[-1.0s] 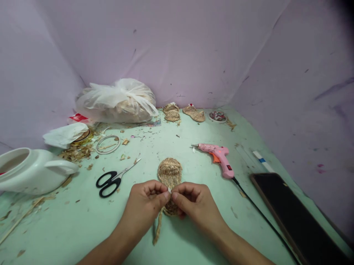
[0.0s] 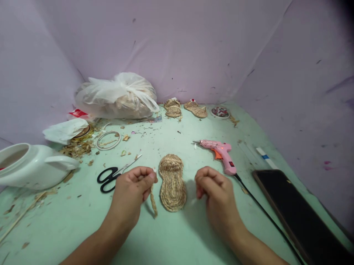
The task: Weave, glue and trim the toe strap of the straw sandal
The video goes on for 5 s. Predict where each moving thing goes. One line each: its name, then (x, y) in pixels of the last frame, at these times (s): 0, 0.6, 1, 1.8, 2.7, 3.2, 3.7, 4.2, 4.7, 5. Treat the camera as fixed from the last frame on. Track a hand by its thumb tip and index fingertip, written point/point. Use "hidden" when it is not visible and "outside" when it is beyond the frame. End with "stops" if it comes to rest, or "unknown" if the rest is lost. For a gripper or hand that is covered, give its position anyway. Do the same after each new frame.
short twisted straw strip: (152, 197) (155, 197) (154, 196) (155, 198) (155, 198) (155, 198) (155, 198) (145, 188) (147, 192) (148, 197)
left hand: (159, 175)/(155, 177) (163, 175)/(159, 176) (162, 176)/(158, 177) (164, 177)/(161, 180) (163, 177)/(160, 181) (163, 177)/(158, 179) (165, 177)/(159, 177) (153, 168)/(146, 167) (155, 171)/(151, 171) (162, 179)/(159, 180)
right hand: (197, 178)/(197, 183) (191, 177)/(193, 182) (191, 175)/(194, 181) (186, 186)/(190, 191) (188, 182)/(191, 189) (188, 182)/(191, 187) (191, 173)/(193, 178) (174, 189)/(180, 184) (172, 185)/(174, 181) (185, 180)/(187, 180)

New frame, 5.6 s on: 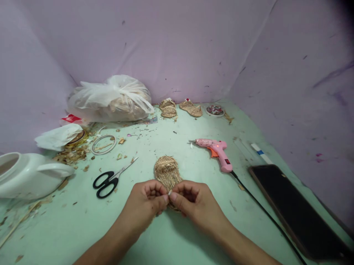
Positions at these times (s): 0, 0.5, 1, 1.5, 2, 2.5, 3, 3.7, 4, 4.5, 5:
short twisted straw strip: (168, 197) (173, 187) (176, 186) (180, 189) (182, 190) (179, 192) (178, 192) (177, 190) (172, 189) (139, 167) (145, 166)
left hand: (174, 197)/(168, 199) (167, 195)/(172, 206) (170, 199)/(175, 203) (176, 205)/(176, 206) (176, 204)/(178, 202) (173, 209)/(173, 209) (170, 214)/(171, 216) (169, 215)/(172, 218) (163, 209)/(164, 207) (146, 179)/(144, 181) (151, 176)/(150, 180)
right hand: (169, 196)/(171, 200) (188, 178)/(190, 183) (189, 192)/(184, 195) (190, 197)/(185, 196) (194, 204)/(187, 201) (191, 205)/(188, 205) (190, 203)/(186, 203) (190, 205)/(187, 205) (184, 204)/(182, 197) (186, 177)/(184, 172) (176, 175)/(176, 171)

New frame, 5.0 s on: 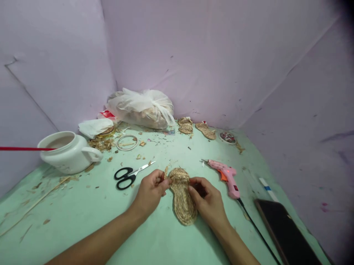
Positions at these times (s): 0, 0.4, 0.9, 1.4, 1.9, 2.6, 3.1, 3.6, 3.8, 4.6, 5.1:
short twisted straw strip: (166, 170) (168, 170) (165, 174) (165, 171) (187, 197) (176, 219) (177, 227) (179, 220) (178, 222) (173, 218) (169, 217)
small white tape piece: hidden hidden (178, 164) (189, 174) (201, 187) (187, 198) (184, 202) (184, 203) (184, 204) (192, 210) hidden
left hand: (171, 180)/(167, 183) (173, 180)/(170, 188) (166, 185)/(167, 189) (169, 179)/(168, 182) (180, 210)/(176, 216) (182, 206)/(177, 215) (189, 206)/(180, 212) (192, 206)/(181, 219) (190, 206)/(181, 219) (182, 211)/(177, 218) (180, 204)/(175, 213)
right hand: (190, 186)/(189, 182) (192, 195)/(191, 193) (196, 194)/(199, 188) (198, 192)/(199, 183) (200, 190)/(192, 186) (189, 195)/(186, 205) (185, 204)/(184, 211) (189, 202)/(184, 206) (189, 204)/(186, 208) (197, 207)/(193, 213) (189, 226)/(198, 238)

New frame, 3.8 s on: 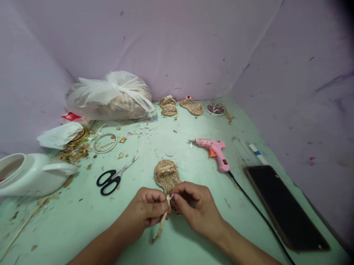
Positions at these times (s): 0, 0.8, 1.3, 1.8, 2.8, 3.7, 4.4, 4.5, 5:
short twisted straw strip: (163, 220) (157, 216) (151, 218) (154, 231) (149, 210) (170, 173) hidden hidden hidden
pink hot glue gun: (214, 149) (214, 149) (214, 149) (214, 149) (213, 149) (227, 166) (219, 171) stops
small white tape piece: (169, 198) (175, 205) hidden hidden hidden hidden hidden hidden hidden
left hand: (172, 202)/(166, 215) (166, 207)/(162, 215) (162, 202)/(158, 212) (165, 214)/(165, 226) (162, 192)/(160, 200) (167, 182)/(170, 182) (170, 180)/(172, 180) stops
right hand: (174, 196)/(172, 201) (180, 201)/(176, 208) (172, 223)/(183, 231) (167, 212)/(168, 215) (216, 161)/(217, 159) (223, 179)/(218, 173) (221, 183)/(221, 186) (221, 184)/(222, 187) (219, 184)/(213, 182)

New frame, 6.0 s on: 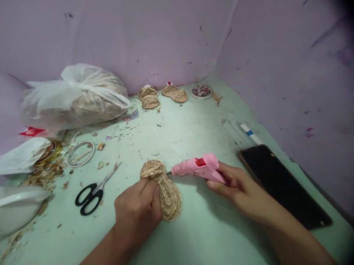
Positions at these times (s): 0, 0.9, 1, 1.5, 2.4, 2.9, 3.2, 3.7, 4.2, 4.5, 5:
short twisted straw strip: hidden hidden hidden hidden (154, 180) (158, 188) (161, 189) (159, 177) (160, 177) stops
pink hot glue gun: (202, 168) (206, 166) (210, 155) (205, 144) stops
left hand: (156, 186)/(159, 185) (155, 186)/(158, 186) (155, 186)/(158, 186) (151, 187)/(154, 190) (152, 183)/(155, 186) (160, 187)/(157, 190) (158, 191)/(164, 191) (151, 181)/(156, 179) (145, 185)/(158, 183) (150, 183)/(161, 184) (152, 180)/(160, 180)
right hand: (206, 181)/(193, 170) (209, 181)/(202, 178) (209, 172)/(209, 173) (192, 167)/(192, 164) (184, 170)/(179, 167) (174, 189)/(168, 192) (170, 187)/(166, 194) (165, 197)/(175, 189) (172, 196)/(161, 189) (173, 198)/(159, 180) (173, 199)/(159, 181)

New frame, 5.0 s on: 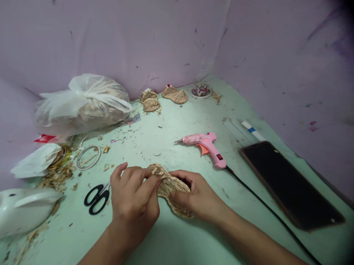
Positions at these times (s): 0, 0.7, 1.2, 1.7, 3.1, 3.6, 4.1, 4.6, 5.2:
woven straw sandal: (170, 189) (171, 190) (172, 190) (171, 189) (172, 180) (172, 182) (172, 183) (171, 183) (168, 187)
left hand: (154, 179)/(161, 179) (155, 180)/(162, 181) (157, 181)/(164, 182) (157, 183)/(164, 185) (151, 193)/(153, 192) (151, 188)/(152, 195) (156, 180)/(157, 185) (161, 182)/(164, 186) (145, 176)/(153, 175)
right hand: (174, 197)/(161, 180) (174, 197)/(161, 181) (174, 197)/(160, 182) (174, 198)/(162, 186) (173, 179)/(172, 169) (174, 183)/(168, 173) (179, 179)/(175, 173) (174, 180)/(170, 179) (166, 182)/(168, 184)

